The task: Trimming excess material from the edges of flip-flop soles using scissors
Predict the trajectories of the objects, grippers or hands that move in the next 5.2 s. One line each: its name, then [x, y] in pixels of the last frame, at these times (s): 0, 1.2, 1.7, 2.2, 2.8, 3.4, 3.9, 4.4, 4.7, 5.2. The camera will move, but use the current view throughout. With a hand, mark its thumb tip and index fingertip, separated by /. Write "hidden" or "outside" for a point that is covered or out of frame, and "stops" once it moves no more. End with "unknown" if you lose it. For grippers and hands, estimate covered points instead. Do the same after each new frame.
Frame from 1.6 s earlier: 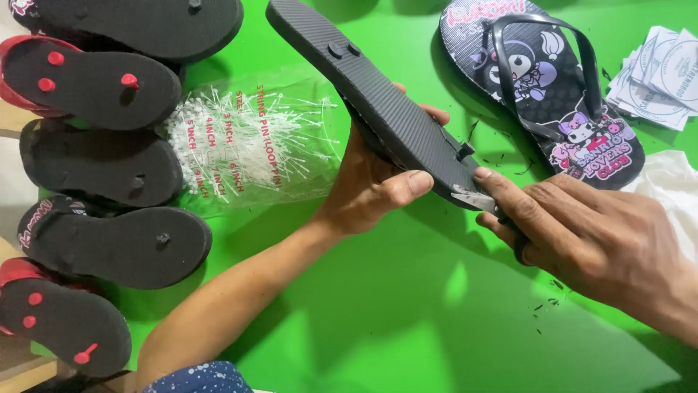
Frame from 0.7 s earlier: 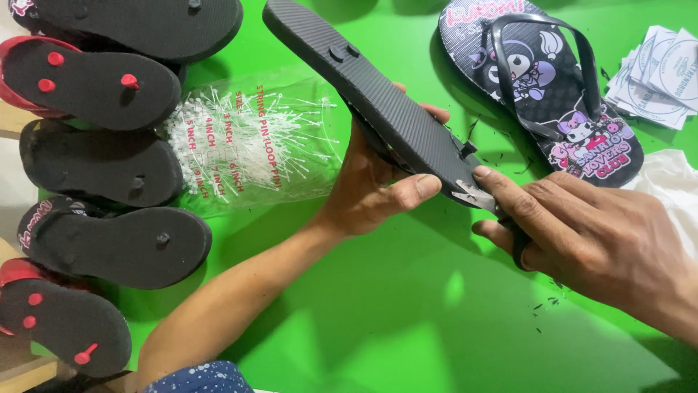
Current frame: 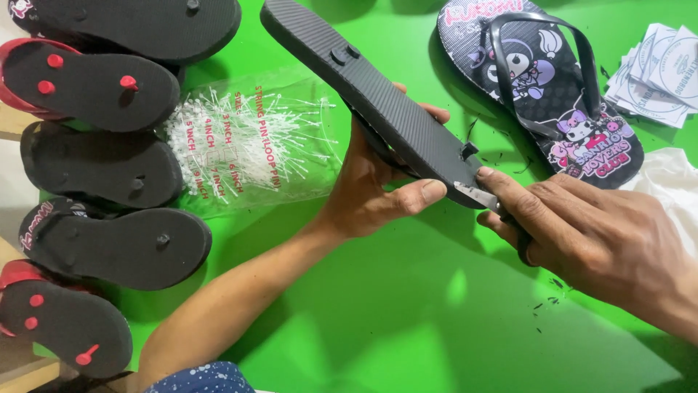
left hand: [435, 188]/[403, 100] [411, 174]/[399, 87] [413, 172]/[399, 93] [412, 170]/[401, 95] [417, 171]/[401, 92] [420, 175]/[405, 94] [426, 181]/[403, 97] [431, 185]/[404, 95] [434, 183]/[404, 94] [395, 170]/[400, 96]
right hand: [497, 219]/[487, 169] [489, 217]/[487, 163] [484, 230]/[484, 167] [493, 216]/[486, 170] [493, 217]/[484, 172] [485, 219]/[484, 167] [487, 222]/[482, 166] [481, 225]/[481, 166] [493, 212]/[484, 166] [484, 215]/[482, 169]

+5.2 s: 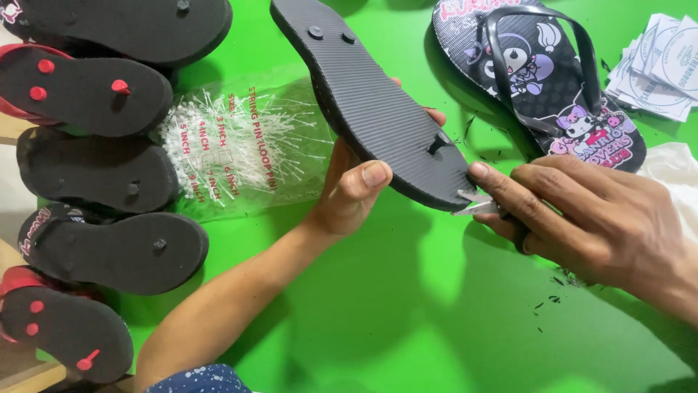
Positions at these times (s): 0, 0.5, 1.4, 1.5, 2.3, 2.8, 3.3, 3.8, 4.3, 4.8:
left hand: [388, 171]/[393, 94] [390, 168]/[393, 95] [397, 162]/[398, 97] [403, 164]/[399, 94] [412, 174]/[400, 93] [422, 182]/[396, 97] [430, 191]/[393, 86] [436, 200]/[396, 90] [447, 207]/[402, 102] [377, 154]/[394, 84]
right hand: [481, 214]/[478, 167] [498, 205]/[480, 173] [477, 218]/[478, 167] [472, 221]/[474, 170] [476, 227]/[474, 168] [475, 226]/[473, 170] [486, 219]/[477, 170] [490, 217]/[481, 168] [483, 228]/[482, 165] [477, 217]/[484, 165]

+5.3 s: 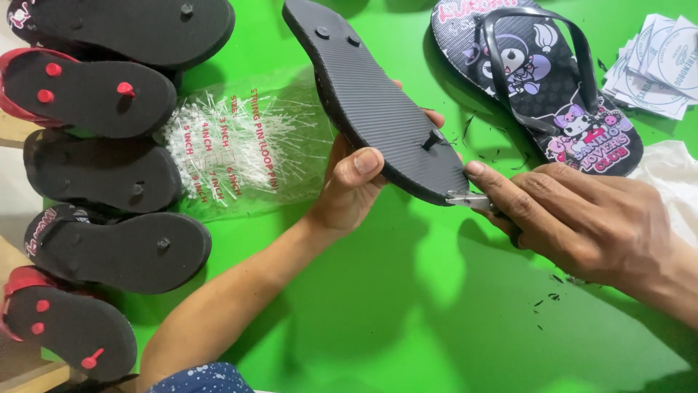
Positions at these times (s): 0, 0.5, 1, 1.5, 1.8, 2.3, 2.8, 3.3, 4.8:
black flip-flop with ribbed sole: [373, 105] [374, 104] [391, 112] [411, 122] [406, 127] [410, 133] [407, 133] [402, 132] [398, 128]
black-handled scissors: [493, 205] [493, 207] [517, 200] [546, 173] [555, 185] [526, 226] [525, 229] [517, 229] [514, 223]
left hand: [381, 155]/[397, 94] [386, 157]/[398, 93] [390, 164]/[408, 103] [449, 221]/[394, 134] [464, 220]/[449, 156] [477, 236]/[460, 181] [471, 239]/[457, 184] [466, 240]/[452, 184] [473, 231]/[456, 178]
right hand: [486, 205]/[475, 167] [488, 205]/[472, 168] [479, 212]/[495, 162] [480, 200]/[509, 120] [505, 228]/[527, 149] [511, 229]/[495, 184] [528, 231]/[494, 183] [527, 226]/[492, 191] [513, 231]/[486, 183]

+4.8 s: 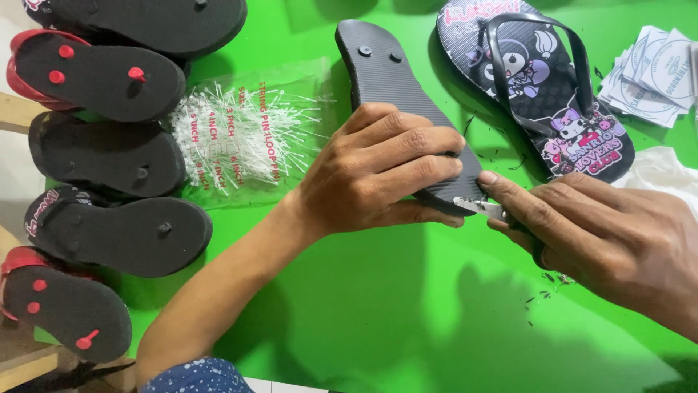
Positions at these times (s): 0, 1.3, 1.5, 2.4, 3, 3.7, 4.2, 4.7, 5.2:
black flip-flop with ribbed sole: [401, 118] [425, 129] [424, 127] [429, 132] [449, 118] [453, 127] [457, 129] [459, 130] [467, 138]
black-handled scissors: [508, 216] [511, 233] [511, 233] [514, 227] [527, 195] [535, 197] [531, 199] [532, 206] [540, 194]
left hand: [468, 219]/[455, 168] [471, 251]/[459, 199] [471, 246]/[458, 196] [469, 248]/[469, 196] [485, 215]/[484, 162] [478, 222]/[481, 164] [477, 224]/[482, 170] [487, 234]/[488, 173] [450, 212]/[458, 148]
right hand: [507, 224]/[483, 176] [532, 215]/[489, 189] [498, 239]/[479, 190] [508, 243]/[486, 177] [493, 229]/[502, 153] [491, 220]/[503, 152] [487, 222]/[506, 157] [492, 223]/[502, 157] [485, 220]/[511, 148]

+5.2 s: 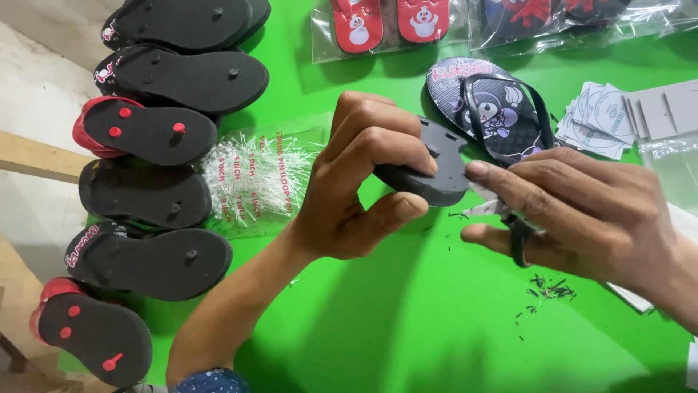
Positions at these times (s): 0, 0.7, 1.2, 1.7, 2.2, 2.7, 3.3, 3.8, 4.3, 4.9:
black flip-flop with ribbed sole: [428, 159] [435, 171] [433, 173] [431, 175] [429, 172] [426, 168] [407, 167] [428, 192] [412, 196] [408, 200]
black-handled scissors: [505, 210] [494, 220] [489, 223] [484, 222] [486, 222] [487, 220] [486, 209] [479, 227] [470, 231] [466, 232]
left hand: [416, 206]/[426, 169] [458, 232]/[439, 185] [455, 226]/[435, 192] [449, 223]/[429, 189] [448, 224]/[432, 197] [451, 215]/[435, 198] [377, 162]/[368, 129] [437, 231]/[388, 153] [424, 231]/[375, 166] [423, 235]/[372, 168]
right hand: [465, 235]/[476, 174] [481, 218]/[472, 185] [470, 226]/[464, 186] [464, 234]/[458, 186] [477, 233]/[463, 188] [487, 225]/[467, 185] [465, 248]/[470, 176] [469, 262]/[459, 194] [478, 258]/[453, 201] [470, 250]/[445, 196]

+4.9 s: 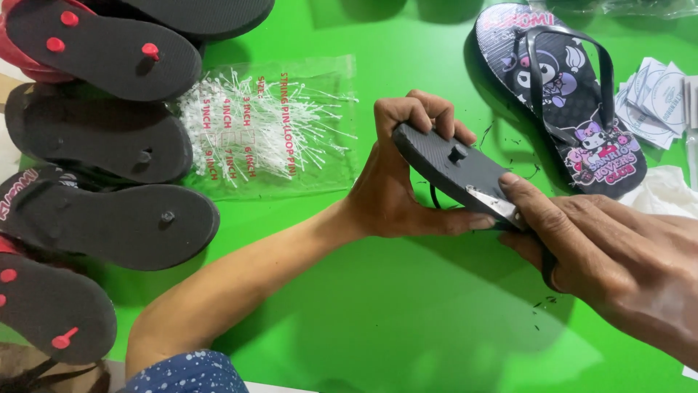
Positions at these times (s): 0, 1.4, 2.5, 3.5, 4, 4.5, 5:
black flip-flop with ribbed sole: [469, 178] [465, 177] [473, 184] [479, 183] [477, 176] [480, 168] [480, 164]
black-handled scissors: [520, 219] [511, 214] [509, 218] [506, 217] [500, 214] [494, 209] [492, 207]
left hand: [481, 221]/[428, 133] [481, 221]/[417, 134] [487, 228]/[422, 141] [492, 231]/[425, 145] [485, 216]/[418, 136] [481, 200]/[413, 138] [480, 206]/[413, 140]
right hand: [517, 239]/[504, 175] [521, 247]/[500, 177] [525, 251]/[498, 175] [535, 234]/[501, 172] [512, 230]/[492, 163] [518, 220]/[485, 162] [520, 224]/[484, 164]

